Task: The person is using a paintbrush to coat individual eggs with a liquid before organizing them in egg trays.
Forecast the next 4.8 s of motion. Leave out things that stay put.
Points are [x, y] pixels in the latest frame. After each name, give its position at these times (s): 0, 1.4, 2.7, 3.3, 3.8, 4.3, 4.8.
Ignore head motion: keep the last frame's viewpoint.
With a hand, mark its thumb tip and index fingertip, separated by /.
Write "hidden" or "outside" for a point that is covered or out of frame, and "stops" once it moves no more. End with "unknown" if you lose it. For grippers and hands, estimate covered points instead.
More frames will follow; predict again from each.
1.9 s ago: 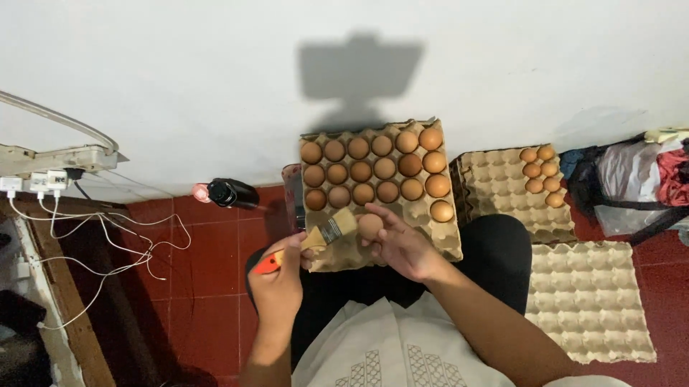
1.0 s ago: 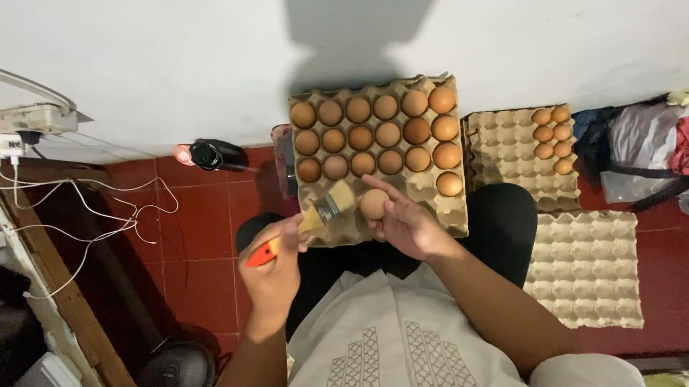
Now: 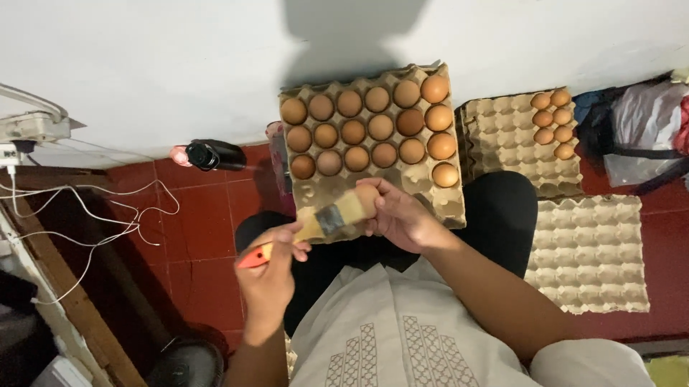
paintbrush with red-tipped wooden handle: [307, 229] [301, 234] [294, 236] [293, 241] [296, 246] [307, 254] [323, 256]
pale brown egg: [367, 199] [361, 204] [366, 214] [370, 213] [372, 216] stops
left hand: [286, 237]/[295, 237] [292, 239]/[293, 234] [284, 240]/[286, 237] [285, 244]/[287, 244] [289, 247]/[291, 249] [299, 254]/[302, 255] [315, 261]/[317, 261]
right hand: [378, 200]/[360, 187] [359, 223]/[351, 186] [359, 232]/[358, 193] [362, 231]/[360, 190] [366, 234]/[362, 195] [367, 233]/[361, 194] [363, 239]/[361, 197]

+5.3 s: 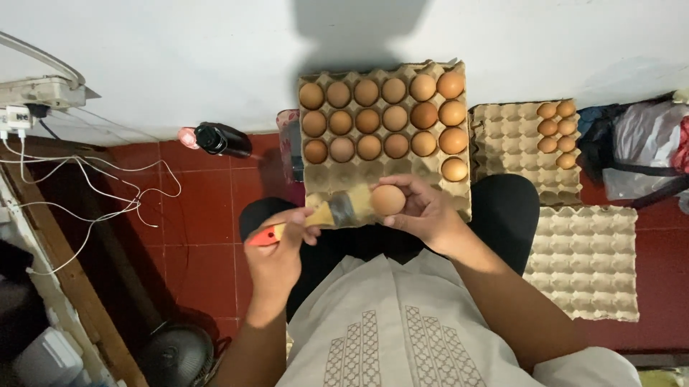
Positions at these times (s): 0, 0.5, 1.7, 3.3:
paintbrush with red-tipped wooden handle: [313, 218] [309, 214] [322, 209] [260, 200]
left hand: [302, 216]/[309, 212] [292, 212]/[301, 207] [313, 210]/[318, 202] [259, 202]/[258, 191]
right hand: [385, 219]/[384, 178] [389, 204]/[378, 175] [404, 190]/[384, 167] [431, 166]/[434, 170]

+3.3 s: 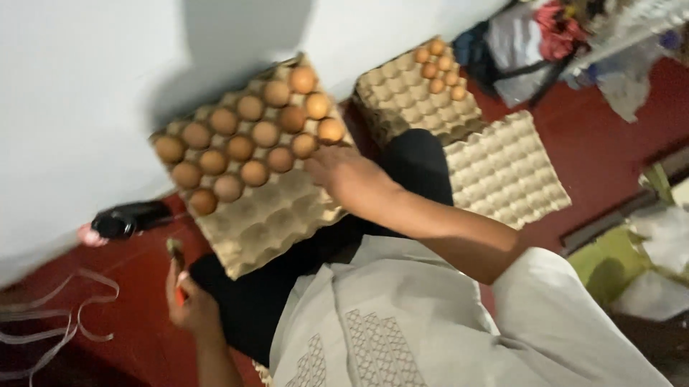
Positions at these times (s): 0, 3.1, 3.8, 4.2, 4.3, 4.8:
paintbrush with red-tipped wooden handle: [179, 273] [186, 273] [129, 281] [199, 281] [200, 275] [199, 275]
brown egg: [458, 92] [450, 94] [273, 203] [269, 212] [274, 213] [280, 219]
left hand: [179, 276]/[172, 266] [179, 279]/[179, 274] [113, 301]/[120, 287] [184, 290]/[190, 274] [186, 283]/[191, 270] [186, 283]/[194, 269]
right hand: [314, 174]/[318, 178] [443, 100]/[450, 86] [260, 234]/[250, 193] [261, 240]/[246, 203] [266, 238]/[251, 202] [273, 243]/[252, 210]

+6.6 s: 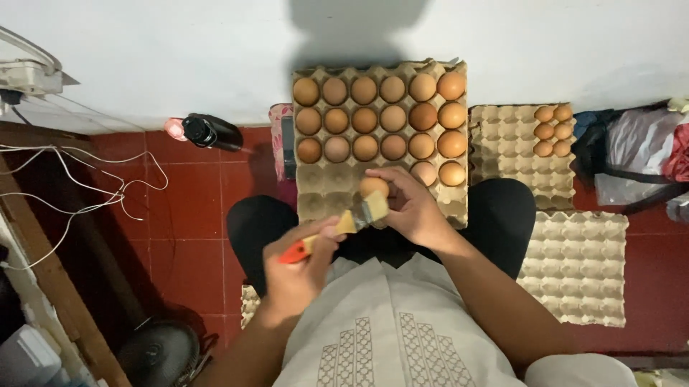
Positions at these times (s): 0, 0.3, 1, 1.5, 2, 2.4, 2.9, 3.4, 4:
paintbrush with red-tipped wooden handle: [338, 228] [319, 218] [342, 222] [316, 210] [305, 208] [306, 209] [309, 214] [327, 224] [336, 221]
left hand: [333, 229]/[336, 220] [318, 219]/[323, 213] [338, 225]/[341, 215] [310, 209]/[314, 202] [299, 207]/[307, 200] [300, 210]/[306, 204] [300, 214]/[306, 209] [322, 224]/[326, 219] [332, 222]/[335, 216]

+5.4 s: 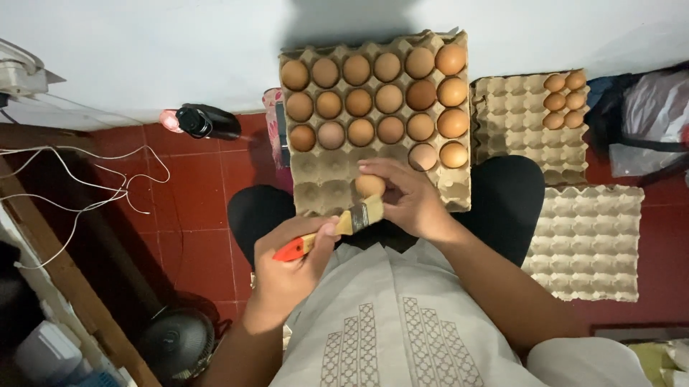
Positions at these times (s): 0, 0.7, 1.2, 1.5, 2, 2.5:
paintbrush with red-tipped wooden handle: [334, 228] [331, 226] [332, 212] [328, 209] [333, 224] [324, 207]
left hand: [331, 223]/[334, 215] [332, 222]/[334, 216] [330, 212]/[334, 209] [329, 211]/[334, 206] [332, 216]/[337, 213] [326, 208]/[332, 204]

